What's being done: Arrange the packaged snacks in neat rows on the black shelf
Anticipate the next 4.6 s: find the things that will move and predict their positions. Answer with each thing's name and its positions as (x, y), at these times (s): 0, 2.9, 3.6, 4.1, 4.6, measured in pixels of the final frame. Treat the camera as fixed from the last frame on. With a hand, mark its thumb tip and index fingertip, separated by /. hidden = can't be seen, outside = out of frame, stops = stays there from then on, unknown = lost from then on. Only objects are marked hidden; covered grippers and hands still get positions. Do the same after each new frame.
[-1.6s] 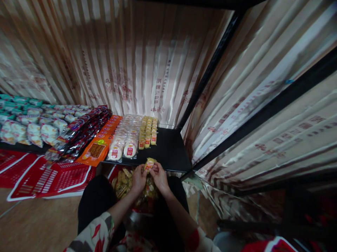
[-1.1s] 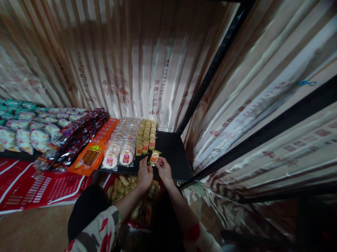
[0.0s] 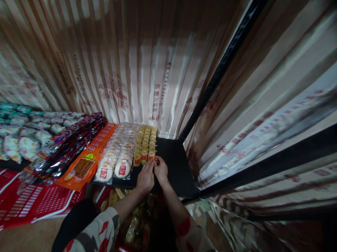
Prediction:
right hand: (155, 162)/(154, 159) (159, 132)/(154, 132) unknown

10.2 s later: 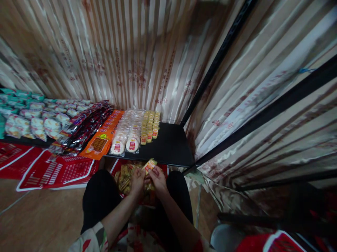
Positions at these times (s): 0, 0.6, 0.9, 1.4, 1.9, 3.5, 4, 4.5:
small yellow snack packet with red label: (150, 167) (158, 142) (157, 138) stops
left hand: (145, 169)/(144, 169) (154, 158)/(158, 150) (155, 155)/(158, 147) (155, 152)/(157, 144) (154, 152)/(157, 144) (139, 188)/(138, 185) (140, 188)/(141, 180) unknown
right hand: (148, 170)/(150, 167) (160, 145)/(161, 140) (159, 140)/(159, 135) (157, 138)/(158, 134) (156, 138)/(158, 133) (146, 185)/(145, 180) (148, 185)/(144, 180) (147, 184)/(149, 177)

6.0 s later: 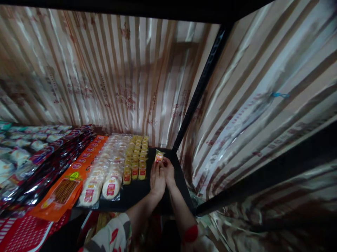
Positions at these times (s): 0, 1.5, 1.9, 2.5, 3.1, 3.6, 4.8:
small yellow snack packet with red label: (159, 157) (152, 145) stops
right hand: (160, 162)/(161, 158) (153, 147)/(153, 147) unknown

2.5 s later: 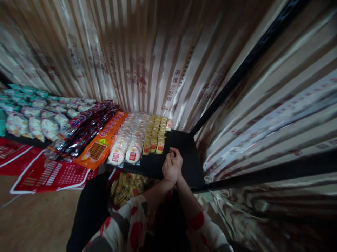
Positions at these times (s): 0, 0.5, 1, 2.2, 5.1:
small yellow snack packet with red label: hidden hidden hidden (147, 192) (171, 127)
left hand: (178, 162)/(175, 158) (150, 198)/(154, 192) (134, 195)/(139, 183) (145, 184)/(148, 188) unknown

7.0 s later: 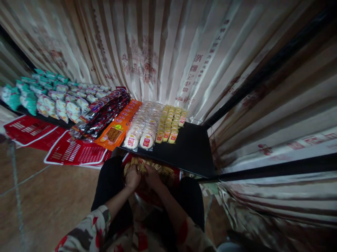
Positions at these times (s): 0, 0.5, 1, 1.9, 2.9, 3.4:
small yellow snack packet with red label: hidden hidden hidden (162, 184) (163, 177) (168, 175)
left hand: (138, 172)/(139, 167) (136, 171)/(139, 165) (144, 170)/(147, 165) (150, 190)/(154, 182) (150, 182)/(152, 168) (160, 177)/(162, 170)
right hand: (146, 173)/(142, 165) (141, 171)/(136, 162) (149, 170)/(147, 164) (168, 189)/(167, 182) (170, 182)/(168, 176) (177, 177)/(176, 169)

